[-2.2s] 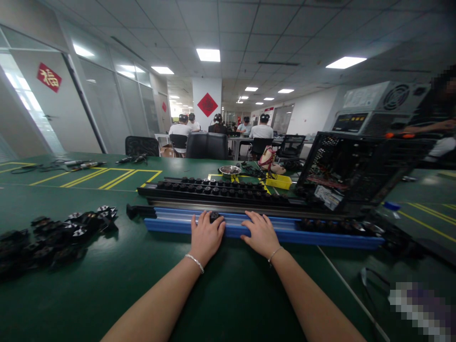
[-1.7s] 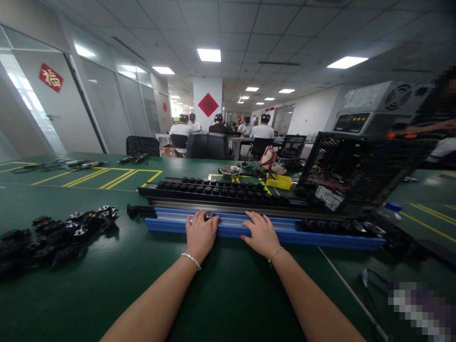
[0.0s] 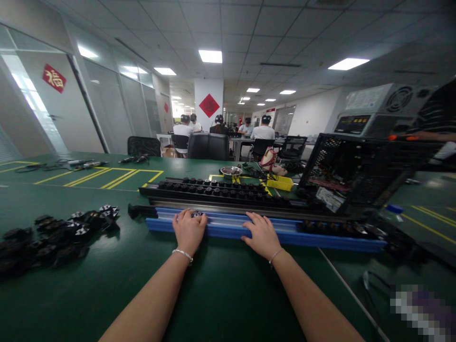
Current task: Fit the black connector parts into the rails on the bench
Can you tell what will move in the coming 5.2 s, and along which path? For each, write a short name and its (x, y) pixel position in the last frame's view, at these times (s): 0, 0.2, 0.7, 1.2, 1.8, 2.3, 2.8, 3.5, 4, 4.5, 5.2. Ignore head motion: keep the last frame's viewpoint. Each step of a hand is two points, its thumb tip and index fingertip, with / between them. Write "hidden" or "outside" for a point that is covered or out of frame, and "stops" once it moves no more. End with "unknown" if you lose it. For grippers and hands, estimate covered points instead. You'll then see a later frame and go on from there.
black connector part: (197, 215) (195, 214) (192, 213) (188, 213) (181, 212) (177, 211) (171, 211) (166, 211) (163, 211) (160, 209) hidden
left hand: (204, 215)/(204, 220) (201, 214)/(202, 219) (198, 214)/(198, 219) (193, 213)/(193, 218) (188, 212)/(186, 214) (184, 212)/(182, 214) (178, 211)/(178, 213) (171, 211)/(170, 211) (168, 210)/(169, 211) (164, 210)/(168, 209) unknown

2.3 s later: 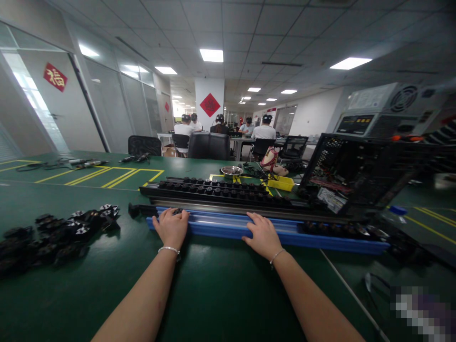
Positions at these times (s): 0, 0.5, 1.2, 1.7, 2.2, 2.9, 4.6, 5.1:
black connector part: (177, 211) (172, 211) (167, 211) (164, 210) (160, 209) hidden hidden (108, 213)
left hand: (184, 212)/(182, 213) (178, 211)/(178, 213) (172, 210)/(170, 211) (169, 210)/(169, 211) (165, 210)/(169, 209) unknown

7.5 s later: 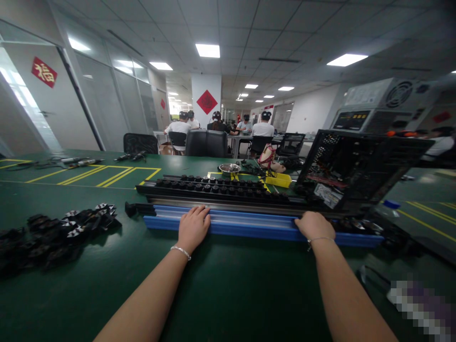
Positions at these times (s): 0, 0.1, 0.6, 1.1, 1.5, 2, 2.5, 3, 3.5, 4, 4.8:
black connector part: hidden hidden (298, 217) (292, 218) (285, 218) (284, 217) (281, 218) (276, 220) (264, 225) (255, 225) (251, 224)
long blue rail: (260, 226) (260, 226) (260, 226) (260, 226) (260, 226) (260, 226) (260, 226) (259, 229) (258, 236) stops
left hand: (209, 215)/(210, 209) (209, 216)/(210, 209) (209, 215)/(210, 209) (209, 215)/(210, 209) (209, 216)/(210, 209) (207, 217)/(210, 210) (205, 218)/(209, 211) (204, 219)/(208, 214) (203, 222)/(207, 220) stops
right hand: (297, 219)/(302, 222) (297, 219)/(301, 222) (292, 218)/(297, 220) (287, 218)/(292, 219) (281, 218)/(286, 219) (281, 219)/(285, 219) (278, 219)/(282, 220) (272, 221)/(276, 221) (262, 227)/(267, 225) (252, 226)/(258, 226) (245, 226)/(251, 226)

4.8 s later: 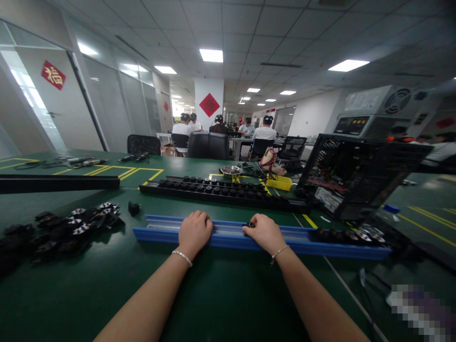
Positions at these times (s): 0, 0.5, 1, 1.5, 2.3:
black connector part: (251, 225) (247, 225) (243, 225) (236, 226) (225, 225)
left hand: (208, 220)/(208, 222) (215, 223)/(216, 220) (222, 226)/(221, 221) (224, 228)/(221, 220) (225, 229)/(222, 220)
right hand: (245, 227)/(251, 227) (244, 229)/(247, 227) (239, 229)/(242, 225) (236, 229)/(236, 223) (231, 230)/(227, 220)

